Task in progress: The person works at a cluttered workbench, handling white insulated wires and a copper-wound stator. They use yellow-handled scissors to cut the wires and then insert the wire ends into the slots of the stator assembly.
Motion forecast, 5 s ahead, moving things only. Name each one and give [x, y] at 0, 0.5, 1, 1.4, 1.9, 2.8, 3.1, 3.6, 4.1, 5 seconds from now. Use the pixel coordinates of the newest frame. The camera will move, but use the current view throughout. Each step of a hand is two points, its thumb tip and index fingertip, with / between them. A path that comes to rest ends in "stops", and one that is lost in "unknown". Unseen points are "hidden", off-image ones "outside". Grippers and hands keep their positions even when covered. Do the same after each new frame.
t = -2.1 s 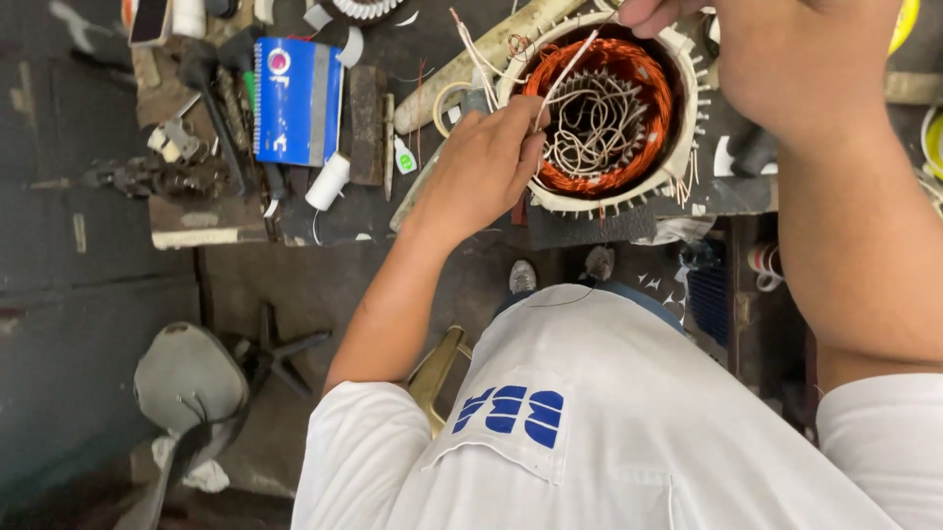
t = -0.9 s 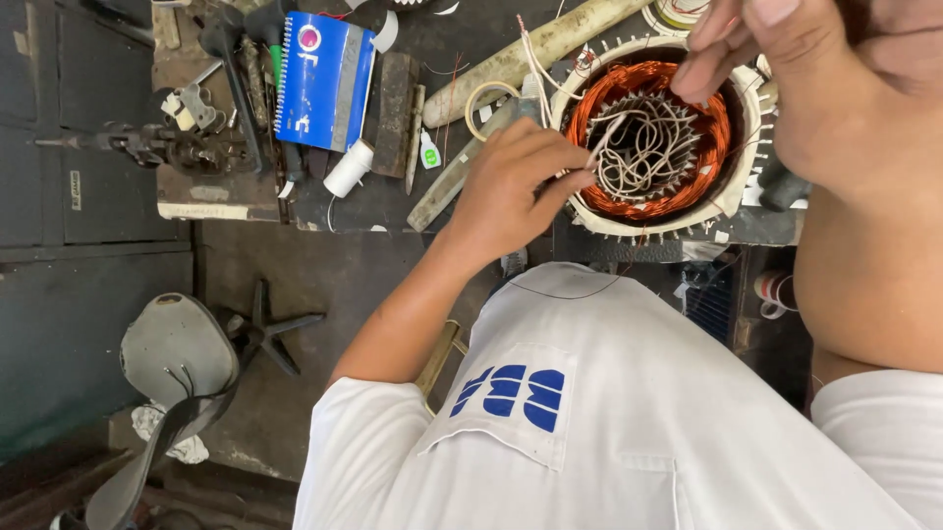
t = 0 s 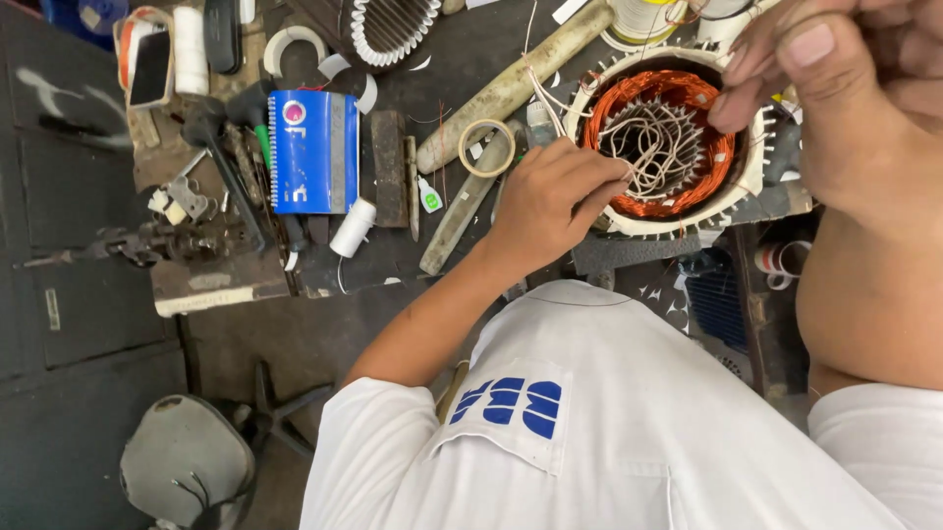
white insulating wire sleeve: [637, 165] [556, 217] [567, 243] stops
white insulating wire sleeve: hidden hidden hidden hidden hidden hidden hidden [935, 35] outside outside
left hand: [624, 182]/[630, 174] [530, 265]/[539, 266] [535, 330]/[542, 322] [660, 326]/[684, 314] [715, 255]/[719, 268] [762, 89]/[767, 97] [742, 54]/[765, 39] outside/[852, 2] outside outside
right hand: [803, 18]/[753, 64] [620, 373]/[614, 366] [674, 315]/[660, 311] [691, 357]/[680, 343] [815, 444]/[795, 437] [723, 195]/[725, 181] [729, 195]/[727, 179] [898, 127]/[911, 121] outside outside

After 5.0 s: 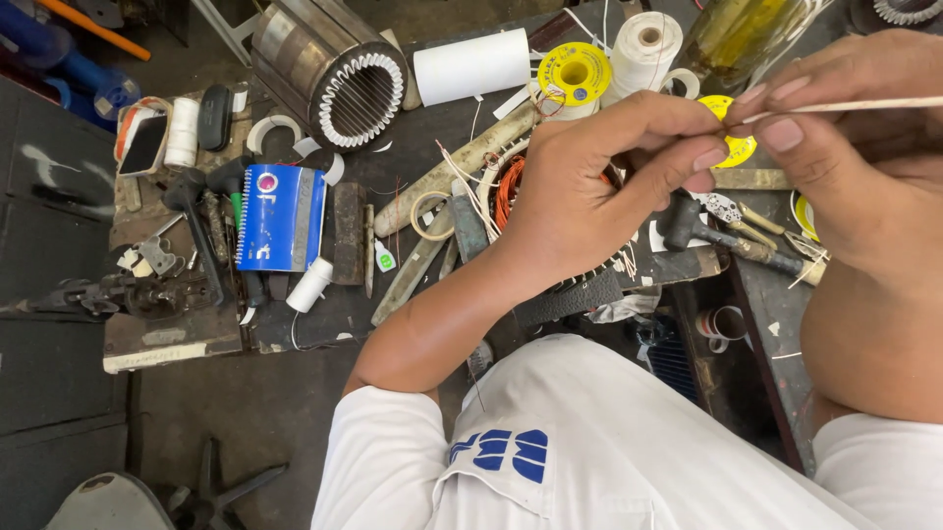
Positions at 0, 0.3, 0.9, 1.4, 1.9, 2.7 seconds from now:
white insulating wire sleeve: [862, 105] [864, 107] [846, 93] [834, 59] [807, 66] [674, 143]
left hand: [713, 151]/[721, 127] [713, 148]/[721, 123] [705, 150]/[710, 127] [708, 154]/[710, 151] [668, 163]/[681, 172] [593, 215]/[599, 217]
right hand: [764, 117]/[779, 103] [767, 111]/[776, 102] [735, 118]/[757, 103] [736, 120]/[731, 118] [698, 121]/[708, 128] [605, 190]/[606, 196]

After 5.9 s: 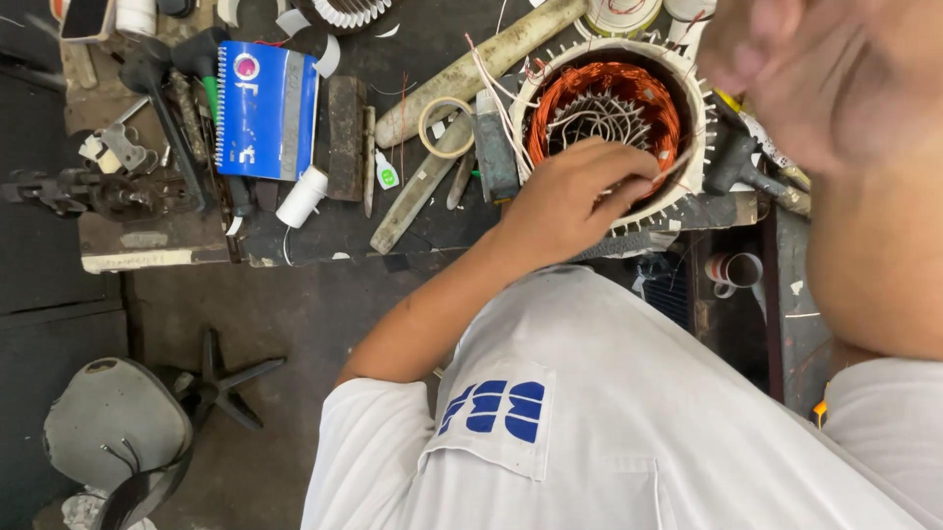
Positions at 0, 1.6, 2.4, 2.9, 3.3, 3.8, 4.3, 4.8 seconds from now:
white insulating wire sleeve: hidden [683, 264] [721, 286] [747, 300] [727, 302] [697, 304] stops
left hand: [646, 184]/[654, 183] [639, 236]/[644, 225] [705, 316]/[706, 287] [765, 276]/[749, 276] [784, 257]/[784, 262] outside outside outside

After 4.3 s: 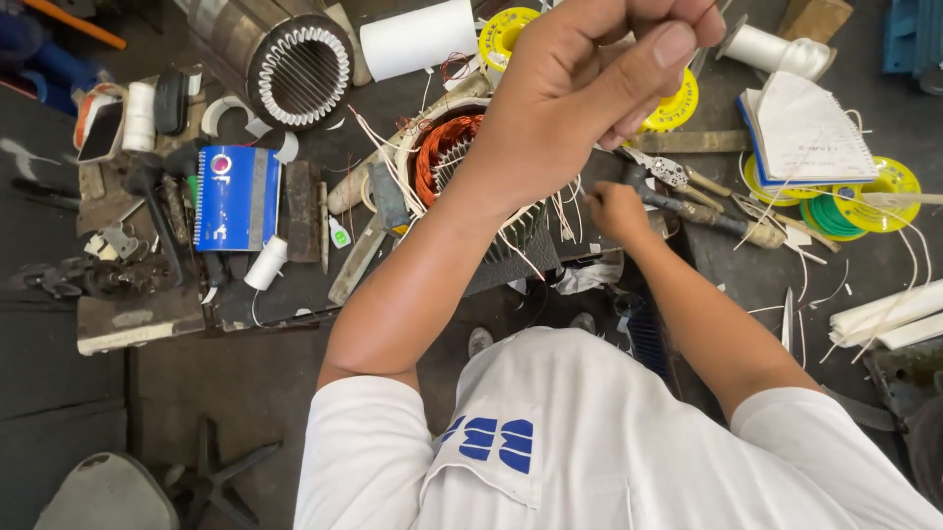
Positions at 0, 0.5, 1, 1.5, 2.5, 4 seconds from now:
white insulating wire sleeve: hidden [744, 80] [896, 49] [890, 61] [844, 53] [659, 107]
left hand: [672, 44]/[706, 11] [715, 49]/[756, 50] [724, 109]/[748, 91] [731, 123]/[753, 117] [644, 159]/[661, 111] [532, 180]/[546, 165]
right hand: [588, 199]/[599, 206] [680, 138]/[687, 123] [867, 51]/[825, 53] [871, 64]/[838, 88] [787, 65]/[827, 72] [547, 151]/[548, 152]

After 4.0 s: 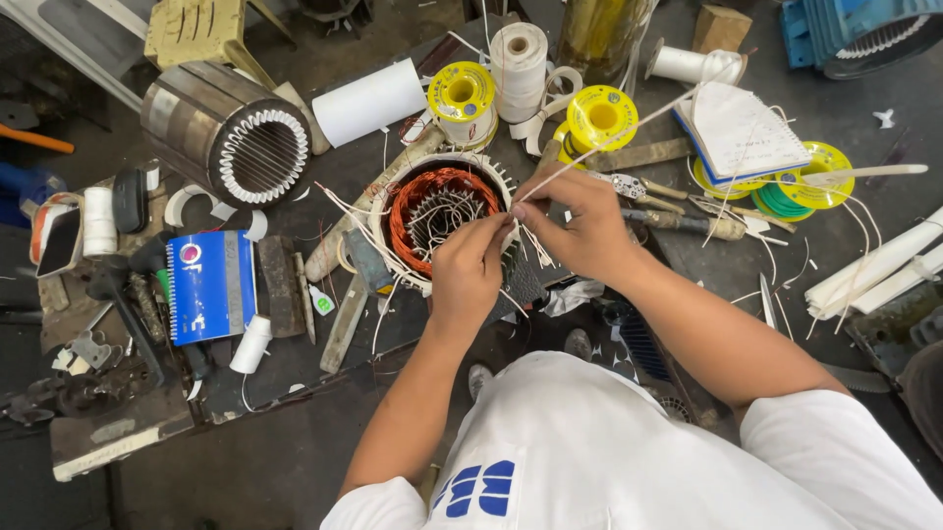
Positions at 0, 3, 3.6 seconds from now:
left hand: [502, 227]/[513, 211] [504, 224]/[504, 221] [504, 224]/[505, 234]
right hand: [511, 201]/[512, 202] [558, 8]/[546, 76] outside/[598, 63]

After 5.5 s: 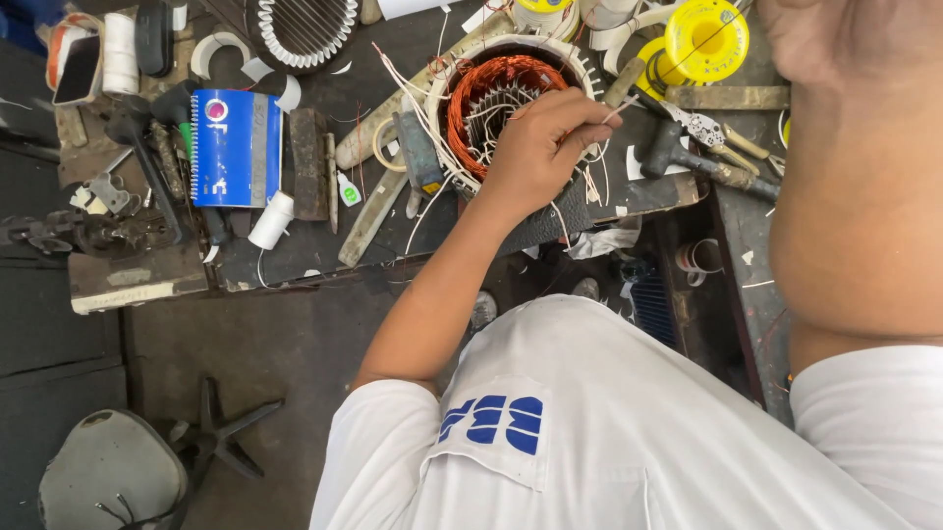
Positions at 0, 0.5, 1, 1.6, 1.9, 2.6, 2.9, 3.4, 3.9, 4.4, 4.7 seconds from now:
white insulating wire sleeve: [423, 216] [423, 216] [423, 216] [444, 218] [465, 219] [435, 218] hidden hidden hidden hidden hidden
white insulating wire sleeve: [561, 224] [561, 224] [561, 224] [561, 224] [572, 236] [536, 235] [536, 235] [536, 235] hidden hidden hidden
white insulating wire sleeve: [611, 113] [621, 124] [619, 189] [623, 174] [613, 160] [613, 160] [613, 160] hidden hidden hidden hidden
white insulating wire sleeve: hidden hidden hidden hidden hidden hidden hidden [622, 144] [696, 162] outside outside
left hand: [606, 130]/[619, 127] [604, 142]/[613, 133] [523, 269]/[534, 253] [418, 248]/[428, 244] [448, 253]/[456, 256] [399, 200]/[394, 177] [417, 183]/[401, 156] [397, 98]/[394, 78] [602, 100]/[583, 80] [590, 30]/[588, 32] outside

